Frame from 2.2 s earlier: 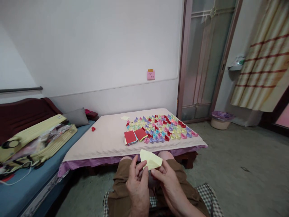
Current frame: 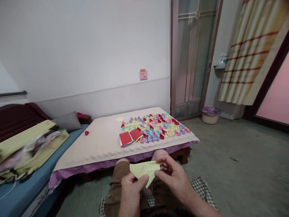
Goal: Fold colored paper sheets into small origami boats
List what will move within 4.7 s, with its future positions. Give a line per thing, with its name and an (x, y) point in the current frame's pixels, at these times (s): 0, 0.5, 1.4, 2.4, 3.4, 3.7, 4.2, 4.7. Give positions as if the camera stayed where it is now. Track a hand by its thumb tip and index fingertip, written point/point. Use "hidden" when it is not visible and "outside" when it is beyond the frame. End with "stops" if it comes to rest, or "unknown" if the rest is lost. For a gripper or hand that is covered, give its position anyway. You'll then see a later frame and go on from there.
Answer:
pale yellow folded origami paper: (145, 171) (145, 170) (148, 173) (148, 170) (150, 168) (149, 167) (152, 171) (153, 176)
left hand: (149, 174)/(149, 167) (149, 174)/(149, 168) (145, 170)/(147, 169) (144, 174)/(144, 175) (142, 173)/(140, 169) (140, 172)/(141, 168) (143, 173)/(146, 175) (150, 175)/(150, 182)
right hand: (156, 171)/(156, 164) (153, 173)/(154, 165) (154, 173)/(152, 172) (156, 168)/(156, 173) (158, 167)/(159, 163) (158, 166)/(157, 164) (160, 165)/(160, 170) (155, 173)/(157, 176)

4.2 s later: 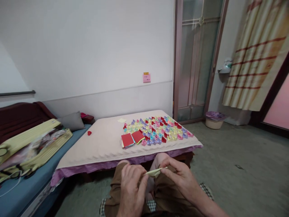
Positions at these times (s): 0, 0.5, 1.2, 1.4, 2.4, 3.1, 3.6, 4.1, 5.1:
pale yellow folded origami paper: (154, 172) (155, 177) (154, 173) (154, 175) (153, 181) (149, 186) (149, 183) (149, 183) (147, 186)
left hand: (145, 174)/(148, 176) (152, 176)/(152, 183) (142, 168)/(143, 173) (142, 170)/(143, 174) (148, 175)/(142, 165) (142, 173)/(141, 169) (142, 171)/(141, 170) (143, 172)/(142, 174) (143, 172)/(143, 171)
right hand: (162, 167)/(162, 171) (157, 174)/(159, 177) (165, 161)/(159, 160) (161, 168)/(157, 159) (153, 176)/(156, 182) (150, 179)/(154, 189) (149, 179)/(152, 187) (149, 178)/(151, 186) (148, 182)/(153, 192)

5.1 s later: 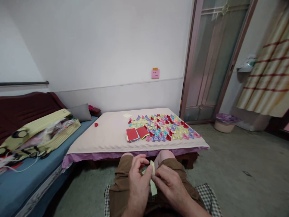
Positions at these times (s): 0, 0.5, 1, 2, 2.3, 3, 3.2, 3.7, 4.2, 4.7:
left hand: (149, 164)/(149, 164) (155, 169)/(154, 171) (151, 165)/(150, 169) (151, 166)/(150, 164) (151, 167)/(150, 167) (146, 166)/(149, 169) (146, 168)/(150, 169) (149, 167)/(148, 166) (151, 165)/(147, 160) (149, 162)/(151, 163)
right hand: (153, 174)/(157, 184) (156, 174)/(156, 180) (154, 172)/(157, 180) (158, 169)/(160, 177) (156, 171)/(158, 178) (153, 171)/(154, 179) (153, 172)/(154, 180) (155, 171)/(157, 178) (156, 172)/(157, 179) (156, 173)/(157, 180)

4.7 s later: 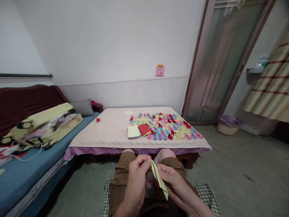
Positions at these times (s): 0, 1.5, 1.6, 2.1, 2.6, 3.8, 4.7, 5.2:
left hand: (152, 160)/(153, 160) (156, 167)/(157, 171) (159, 169)/(159, 175) (157, 165)/(157, 171) (154, 160)/(153, 168) (154, 166)/(157, 166) (158, 167)/(158, 169) (158, 166)/(159, 170)
right hand: (158, 171)/(159, 178) (161, 170)/(163, 177) (162, 169)/(163, 176) (162, 168)/(166, 176) (165, 175)/(161, 177) (159, 170)/(158, 168) (159, 169)/(156, 168) (157, 172)/(156, 170)

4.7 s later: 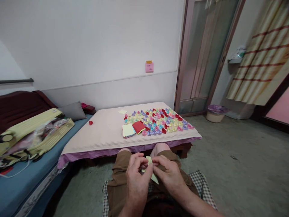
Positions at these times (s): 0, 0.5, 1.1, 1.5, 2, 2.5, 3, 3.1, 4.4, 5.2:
pale yellow folded origami paper: (152, 171) (152, 176) (155, 176) (154, 177) (155, 177) (156, 176) (155, 175) (155, 174) (156, 178) (148, 164)
left hand: (150, 163)/(150, 164) (150, 162)/(151, 165) (148, 161)/(148, 160) (148, 164)/(148, 167) (147, 164)/(150, 166) (148, 164)/(150, 163) (147, 161)/(147, 161) (145, 158)/(146, 161) (147, 161)/(150, 172) (141, 157)/(141, 161)
right hand: (151, 165)/(148, 165) (149, 168)/(148, 166) (153, 168)/(152, 162) (152, 170)/(151, 164) (152, 169)/(151, 162) (153, 168)/(151, 162) (153, 168)/(152, 163) (153, 167)/(151, 163) (152, 169)/(152, 164) (157, 164)/(157, 162)

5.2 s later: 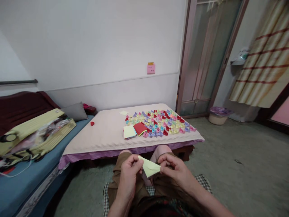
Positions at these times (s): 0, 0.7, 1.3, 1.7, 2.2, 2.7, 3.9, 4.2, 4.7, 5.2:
pale yellow folded origami paper: (149, 167) (153, 169) (154, 172) (154, 172) (156, 170) (154, 169) (154, 163) (153, 164) (152, 162) (152, 166)
left hand: (143, 159)/(143, 163) (143, 168)/(146, 161) (148, 169)/(156, 166) (154, 171)/(151, 154) (153, 167)/(152, 161) (153, 168)/(153, 166) (153, 167)/(145, 156) (149, 163)/(142, 155) (153, 166)/(144, 153) (153, 168)/(147, 154)
right hand: (159, 167)/(159, 165) (165, 167)/(162, 170) (160, 170)/(159, 174) (158, 170)/(158, 168) (158, 164)/(161, 166) (155, 167)/(156, 168) (155, 167)/(158, 161) (156, 164)/(159, 160) (157, 164)/(160, 159) (159, 165)/(160, 168)

